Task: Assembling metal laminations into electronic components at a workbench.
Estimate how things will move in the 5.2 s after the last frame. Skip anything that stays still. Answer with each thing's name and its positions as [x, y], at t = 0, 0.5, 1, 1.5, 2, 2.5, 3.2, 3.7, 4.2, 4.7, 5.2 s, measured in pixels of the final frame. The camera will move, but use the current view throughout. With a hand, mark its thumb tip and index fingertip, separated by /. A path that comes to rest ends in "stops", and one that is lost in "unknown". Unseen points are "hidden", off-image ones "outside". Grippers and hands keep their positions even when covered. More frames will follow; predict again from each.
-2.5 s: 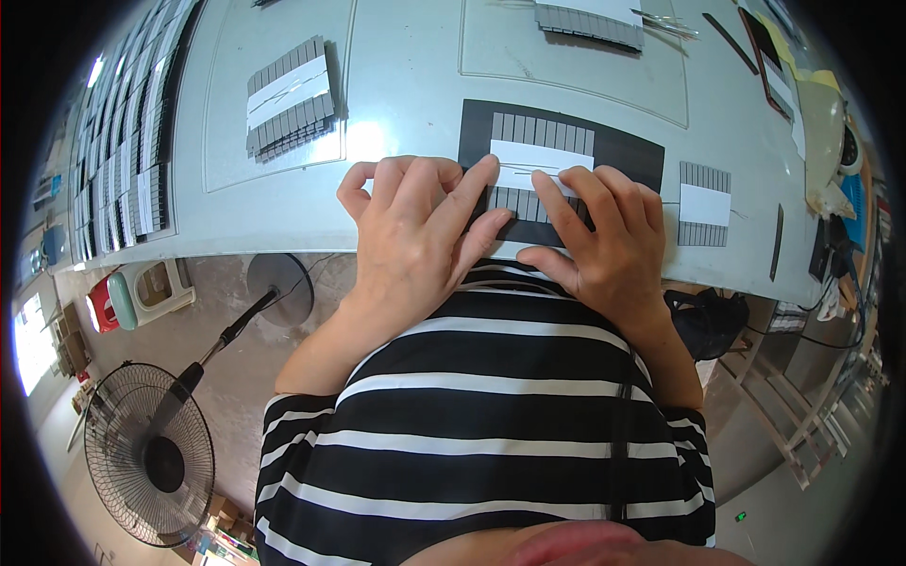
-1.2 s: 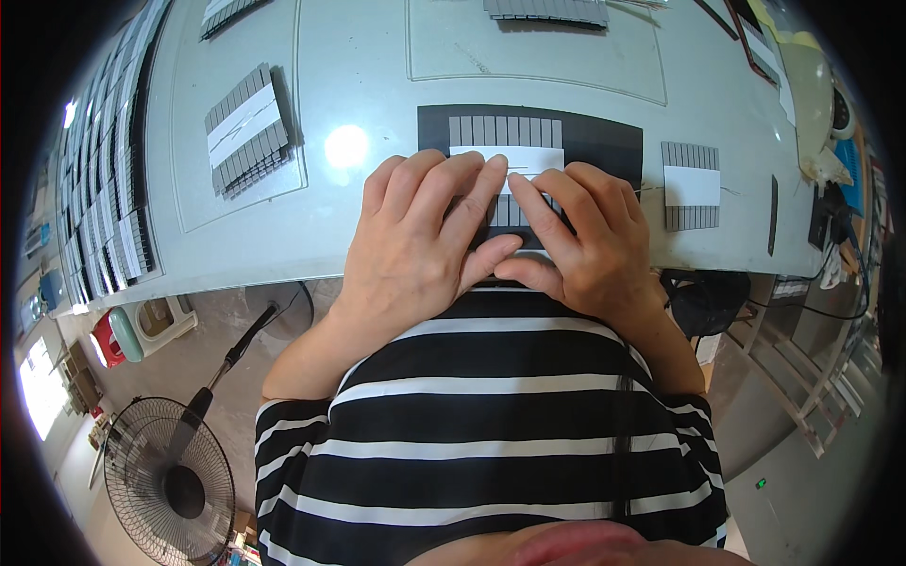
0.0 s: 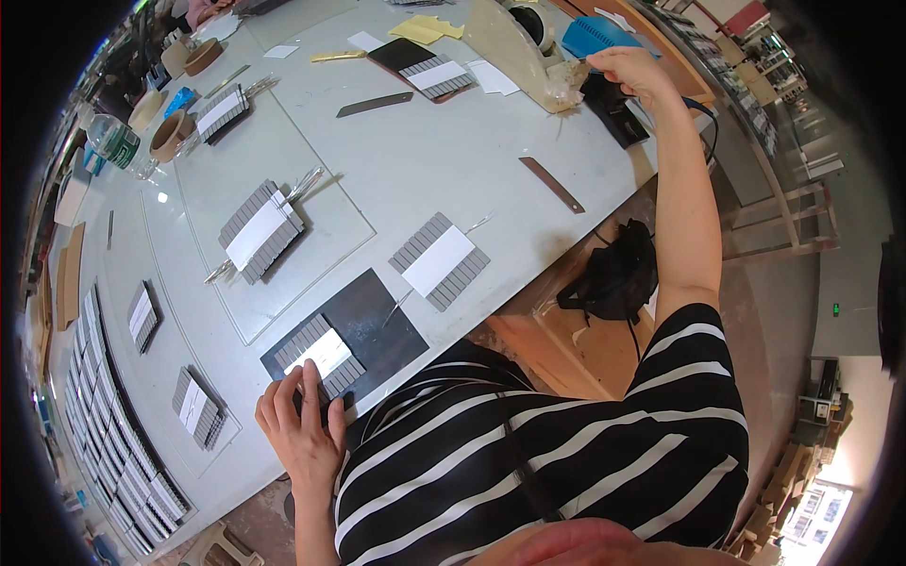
gray striped lamination with white band and wire leads: [320, 357] [324, 351] [321, 363] [317, 364] [323, 359] [320, 362] [192, 402] [199, 392] [193, 407] stops
gray striped lamination with white band and wire leads: [440, 260] [440, 260] [440, 260] [440, 260] [440, 260] [440, 260] [453, 254] [351, 345] [344, 351] [335, 359] [344, 354]
left hand: [330, 403]/[309, 363] [365, 379]/[328, 344] [372, 386]/[330, 348] [372, 386]/[330, 348] [372, 388]/[330, 350] [370, 389]/[329, 350] [208, 432]/[184, 408] [217, 416]/[194, 389] [314, 405]/[296, 397] [362, 399]/[337, 368] [372, 405]/[342, 367]
right hand: [589, 57]/[592, 61] [646, 102]/[658, 99] [355, 335]/[345, 319] [356, 338]/[351, 329] [355, 339]/[352, 330] [345, 331]/[326, 269] [478, 266]/[452, 235] [374, 388]/[346, 330] [395, 304]/[375, 276] [371, 330]/[334, 311] [367, 368]/[343, 302]

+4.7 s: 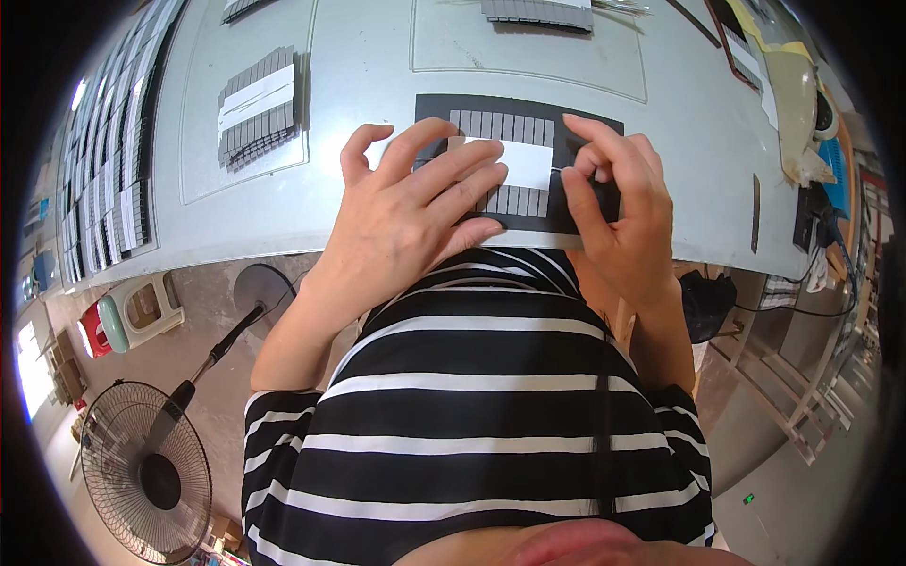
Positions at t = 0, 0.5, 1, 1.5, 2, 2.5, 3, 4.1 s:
left hand: [489, 225]/[493, 173] [494, 238]/[497, 176] [493, 239]/[507, 159] [478, 244]/[494, 169] [455, 217]/[445, 164] [478, 208]/[484, 162] [481, 211]/[491, 165] [494, 227]/[488, 167]
right hand: [571, 170]/[564, 122] [548, 203]/[598, 127] [524, 238]/[544, 177] [492, 247]/[511, 180] [491, 253]/[508, 181] [494, 252]/[507, 180] [487, 260]/[507, 184] [485, 255]/[509, 185]

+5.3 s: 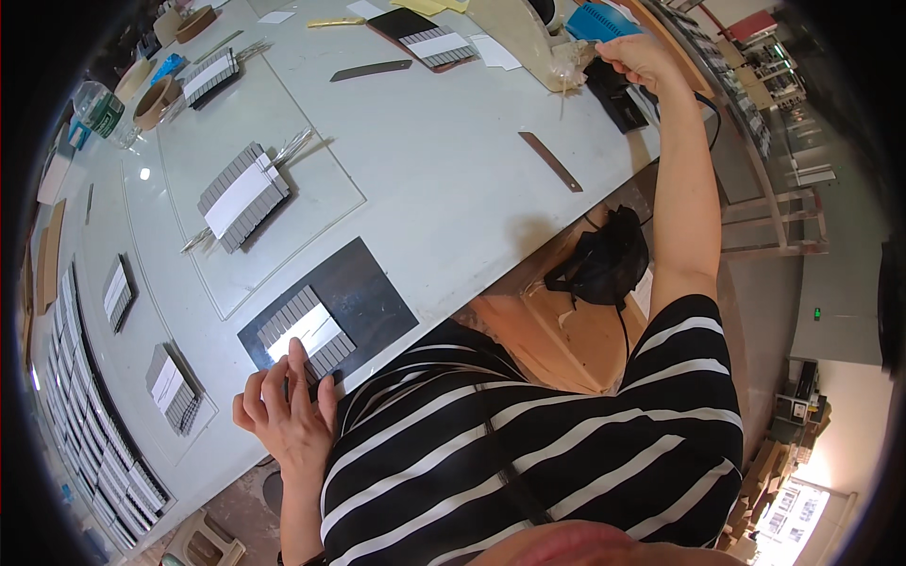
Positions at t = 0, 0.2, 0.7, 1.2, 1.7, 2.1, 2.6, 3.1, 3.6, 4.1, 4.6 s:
gray striped lamination with white band and wire leads: [306, 337] [309, 335] [326, 321] stops
small piece of clear tape: [590, 50] [551, 79] [331, 315] [336, 265] [333, 264] [333, 275] [334, 314] [336, 313] [335, 309] [334, 306] [331, 322]
left hand: [319, 378]/[293, 343] [328, 379]/[297, 346] [354, 362]/[314, 328] [362, 361]/[316, 325] stops
right hand: [597, 46]/[602, 53] [596, 67]/[607, 63] [345, 317]/[338, 311] [351, 296]/[340, 266] [350, 302]/[329, 262] [349, 306]/[334, 279] [344, 315]/[339, 309] [346, 314]/[340, 305] [354, 315]/[330, 298] [350, 312]/[334, 300] [344, 317]/[331, 320]

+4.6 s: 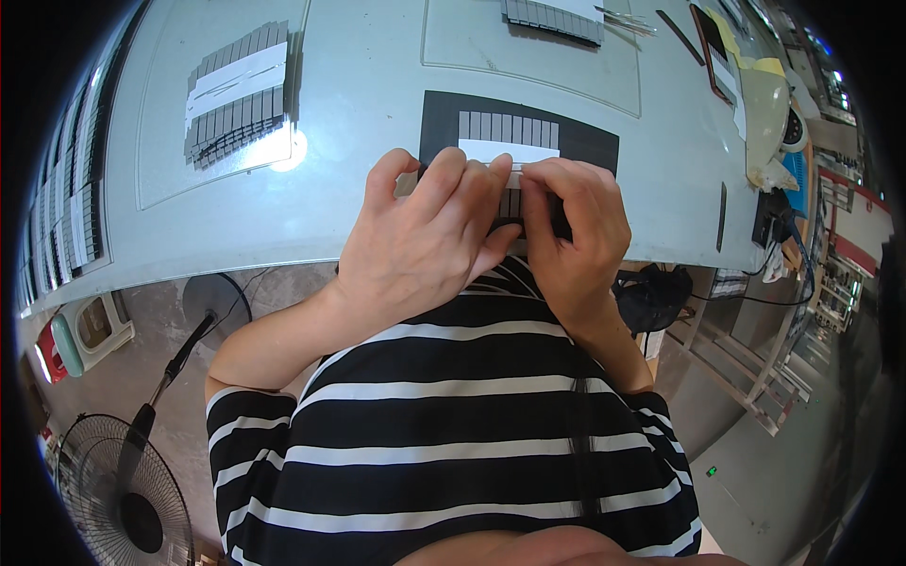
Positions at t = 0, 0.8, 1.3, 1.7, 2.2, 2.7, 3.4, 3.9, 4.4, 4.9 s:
gray striped lamination with white band and wire leads: [510, 164] [506, 163] [506, 162] [507, 162] [508, 164] [508, 164] [478, 200] [369, 119] [293, 70] [243, 43]
small piece of clear tape: [517, 171] [556, 134] [556, 134] [521, 169] [520, 168] hidden hidden hidden hidden hidden
left hand: [497, 228]/[506, 159] [491, 226]/[503, 163] [491, 226]/[505, 160] [493, 227]/[502, 161] [497, 231]/[506, 165] [497, 230]/[506, 164] [443, 260]/[462, 219] [306, 169]/[328, 117] [157, 122]/[168, 69] [217, 84]/[232, 36]
right hand: [529, 178]/[530, 171] [525, 168]/[562, 125] [522, 170]/[564, 131] [540, 185]/[535, 171] [525, 184]/[533, 165] [530, 165]/[554, 127] [562, 245]/[553, 216] [736, 304]/[735, 297] [636, 363]/[620, 357] [592, 277]/[559, 275]

